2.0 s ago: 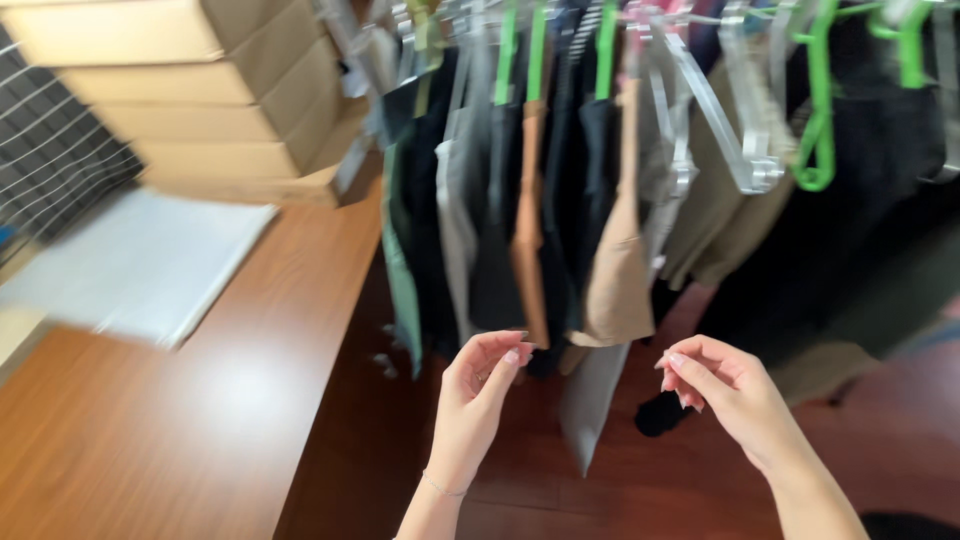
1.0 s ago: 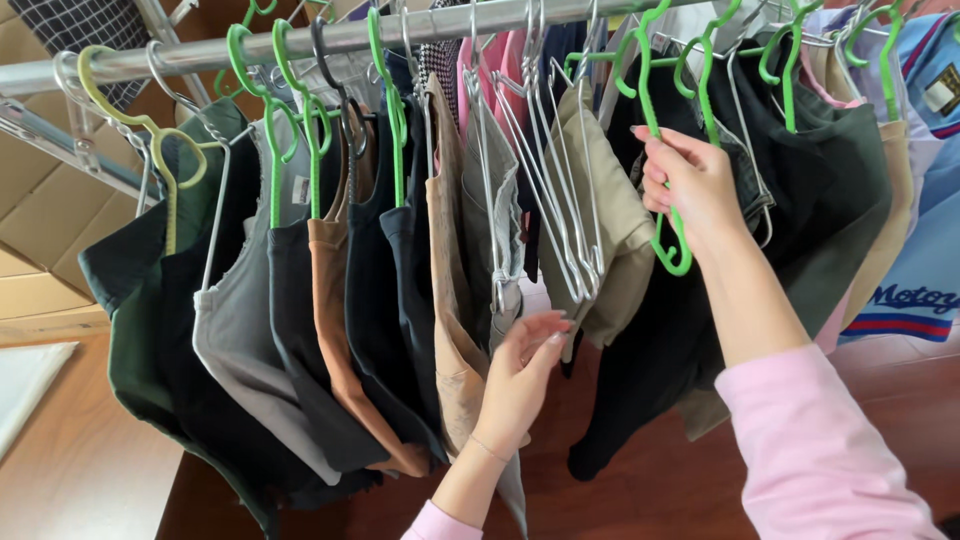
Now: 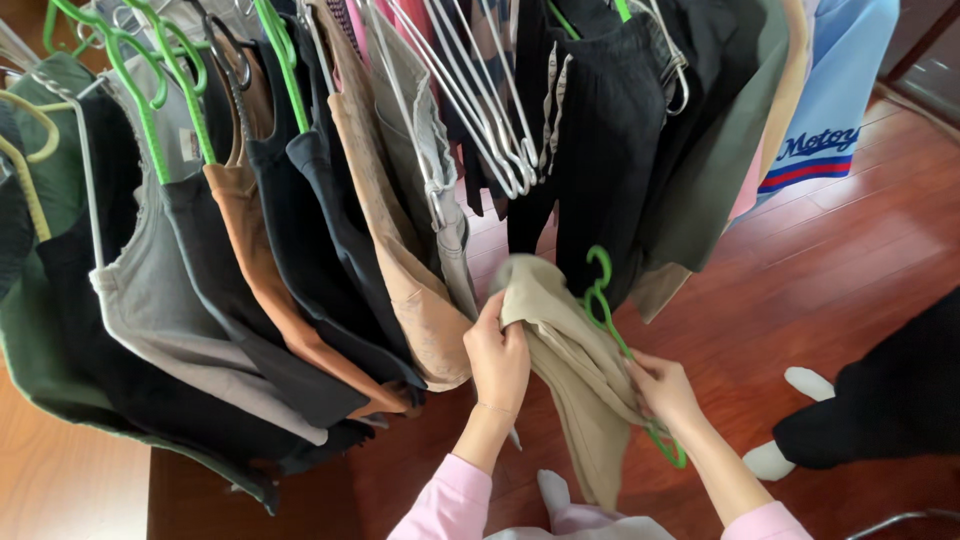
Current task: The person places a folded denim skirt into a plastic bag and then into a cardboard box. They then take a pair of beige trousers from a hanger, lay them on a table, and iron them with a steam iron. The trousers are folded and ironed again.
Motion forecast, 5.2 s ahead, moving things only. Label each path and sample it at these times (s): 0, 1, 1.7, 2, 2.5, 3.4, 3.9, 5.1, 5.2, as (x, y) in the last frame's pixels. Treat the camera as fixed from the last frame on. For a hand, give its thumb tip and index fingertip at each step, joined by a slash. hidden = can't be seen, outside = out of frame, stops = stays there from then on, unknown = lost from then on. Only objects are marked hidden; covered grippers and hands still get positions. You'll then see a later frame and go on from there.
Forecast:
beige trousers: (573, 363) (493, 325) (472, 330) (464, 364) outside outside outside outside outside
green plastic hanger: (622, 353) (569, 5) (564, 60) (564, 60) hidden hidden hidden hidden hidden
left hand: (508, 320)/(519, 293) (435, 283)/(440, 250) (407, 334)/(415, 293) (417, 426)/(409, 366) outside outside unknown
right hand: (628, 363)/(626, 350) (573, 3)/outside (582, 171)/(585, 138) (503, 492)/(518, 383) (512, 505)/(471, 502) outside outside outside outside

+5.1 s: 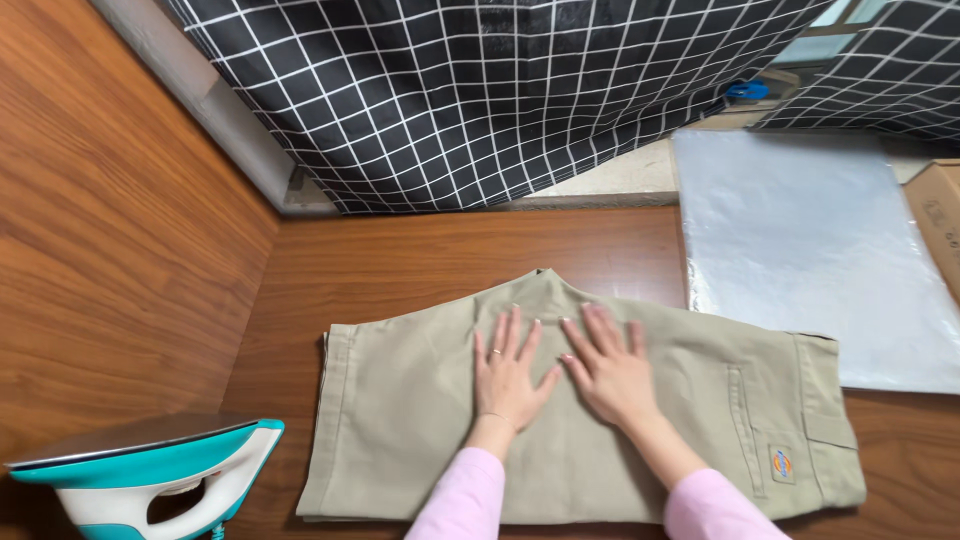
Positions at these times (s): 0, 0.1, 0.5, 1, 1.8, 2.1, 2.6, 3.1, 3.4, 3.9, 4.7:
teal and white steam iron: (158, 480) (158, 480) (158, 480) (158, 480) (154, 494) (134, 478) (268, 444) (358, 429) (427, 410) (582, 396) (806, 427)
left hand: (557, 370)/(538, 322) (509, 349)/(488, 308) (370, 361)/(341, 334) (521, 466)/(493, 417) (169, 537)/(143, 521) (171, 525)/(168, 494) (257, 405)/(276, 415) (345, 337)/(344, 342) (339, 347)/(334, 347) (332, 347)/(327, 346) (326, 346)/(321, 346)
right hand: (563, 357)/(563, 321) (610, 352)/(615, 318) (760, 377)/(789, 349) (624, 445)/(628, 403) (515, 388)/(507, 371) (361, 451)/(356, 429) (294, 477)/(305, 448) (367, 411)/(376, 399) (430, 389)/(442, 382) (589, 375)/(596, 400) (838, 409)/(829, 428)

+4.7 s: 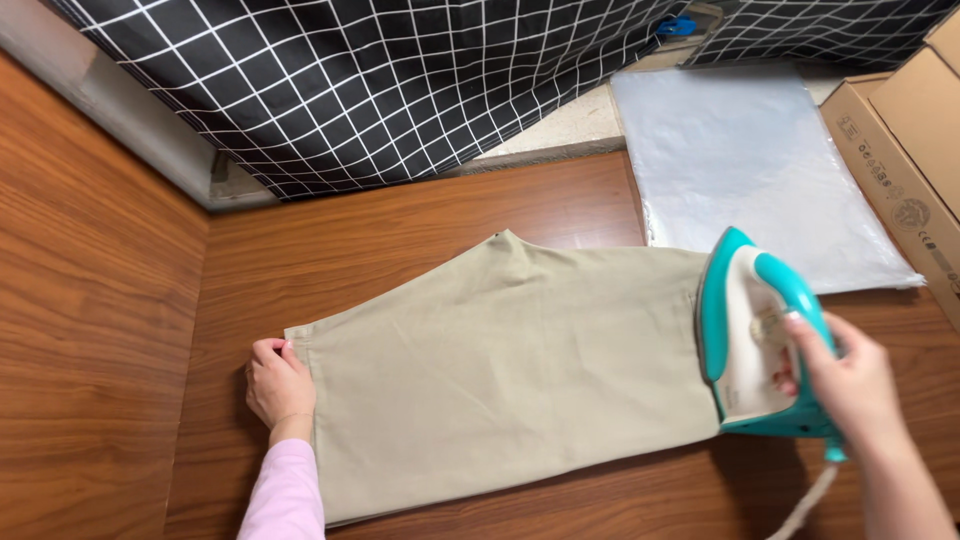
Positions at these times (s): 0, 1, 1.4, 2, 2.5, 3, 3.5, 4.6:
teal and white steam iron: (765, 342) (787, 344) (654, 360) (470, 357) (330, 419) (310, 416) (287, 530) (770, 455)
left hand: (285, 348)/(279, 349) (864, 366)/(852, 372) (691, 371)/(681, 370) (490, 361)/(496, 360) (348, 424)/(365, 406) (310, 455)/(307, 416) (304, 460)/(297, 416) (292, 453)/(299, 410)
right hand: (791, 320)/(784, 339) (881, 362)/(801, 363) (745, 348)/(746, 329) (603, 331)/(616, 304) (604, 320)/(616, 300) (336, 408)/(353, 355) (325, 516)/(339, 446) (791, 443)/(803, 398)

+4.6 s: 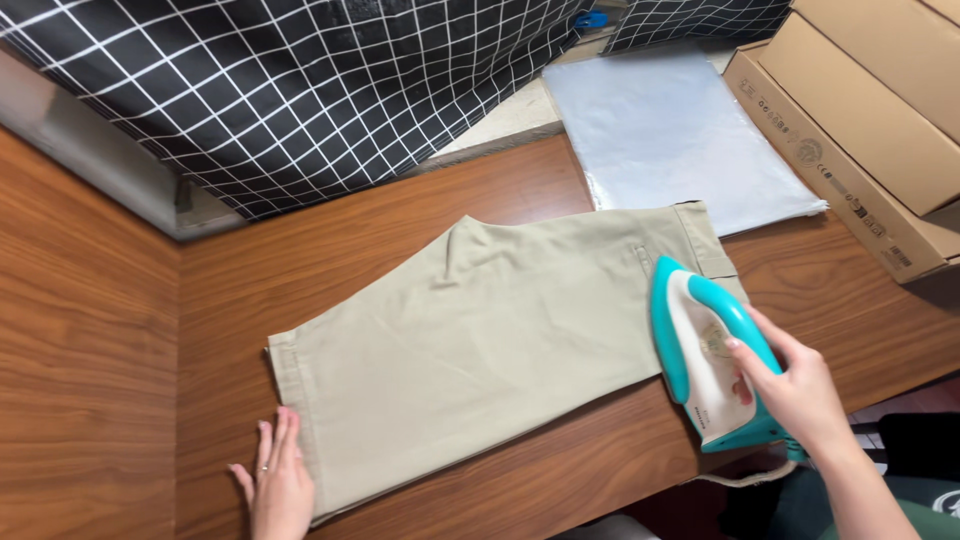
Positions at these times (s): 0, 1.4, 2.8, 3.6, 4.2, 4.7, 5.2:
beige trousers: (502, 337) (502, 337) (502, 337) (502, 337) (502, 337) (529, 323) (476, 250)
teal and white steam iron: (717, 357) (660, 390) (473, 459) (925, 236) (854, 277) stops
left hand: (294, 456)/(295, 414) (716, 421)/(693, 394) (560, 523)/(566, 465) (597, 332)/(583, 299) (448, 303)/(441, 284) (358, 342)/(326, 333) (160, 363)/(138, 368)
right hand: (732, 343)/(738, 308) (699, 312)/(688, 306) (584, 410)/(557, 406) (873, 320)/(902, 286) (755, 324)/(774, 316) (652, 266)/(661, 237) (704, 198)/(694, 176)

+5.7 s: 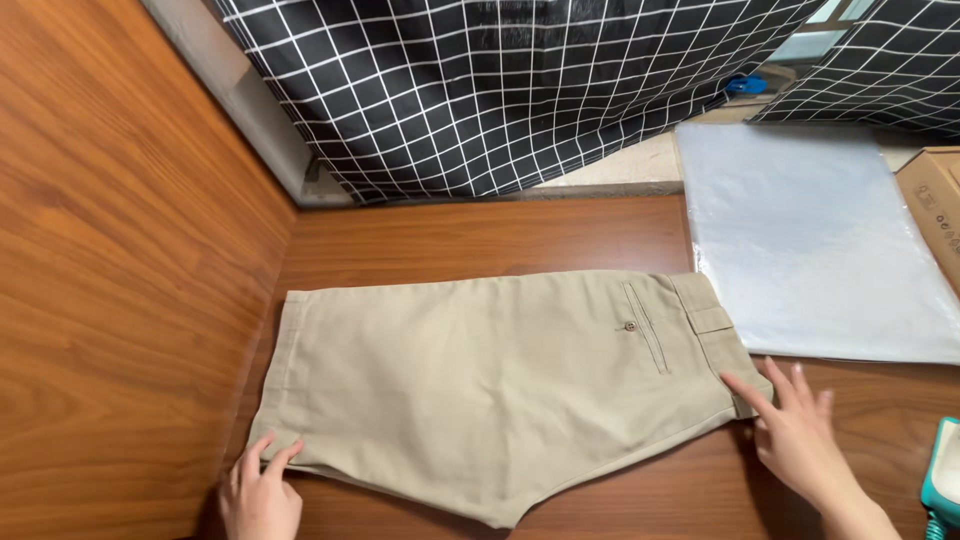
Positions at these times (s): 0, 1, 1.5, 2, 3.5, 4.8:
teal and white steam iron: (945, 468) (945, 468) outside (321, 387) (648, 338) (592, 359)
left hand: (273, 490)/(300, 446) (420, 389)/(403, 351) (402, 394)/(401, 370) (308, 378)/(295, 346) (398, 337)/(379, 303) (600, 343)/(587, 359)
right hand: (770, 428)/(726, 374) (896, 514)/(916, 526) outside (342, 360)/(352, 347) (659, 313)/(667, 326) (718, 405)/(717, 393)

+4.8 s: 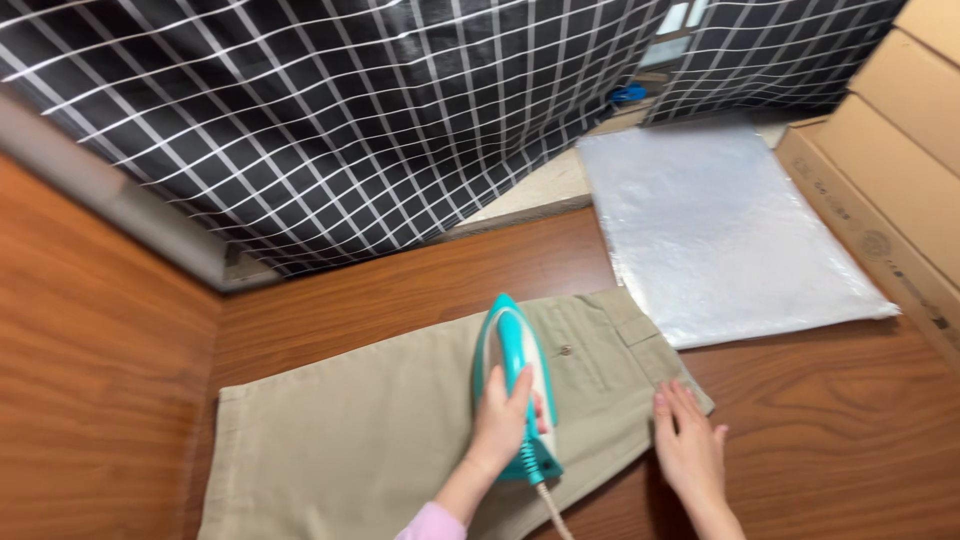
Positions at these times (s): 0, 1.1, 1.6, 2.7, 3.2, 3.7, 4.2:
teal and white steam iron: (514, 390) (199, 491) (169, 504) (518, 496) (596, 460) (708, 423) (705, 423)
left hand: (530, 368)/(522, 385) (200, 459)/(232, 474) outside/(237, 537) (417, 476)/(392, 431) (399, 467)/(377, 426) (461, 433)/(453, 406) (771, 490)/(755, 451)
right hand: (657, 399)/(658, 385) (434, 430)/(441, 391) (176, 512)/(220, 457) (536, 513)/(563, 464) (621, 479)/(629, 426) (745, 440)/(748, 393) (786, 432)/(749, 413)

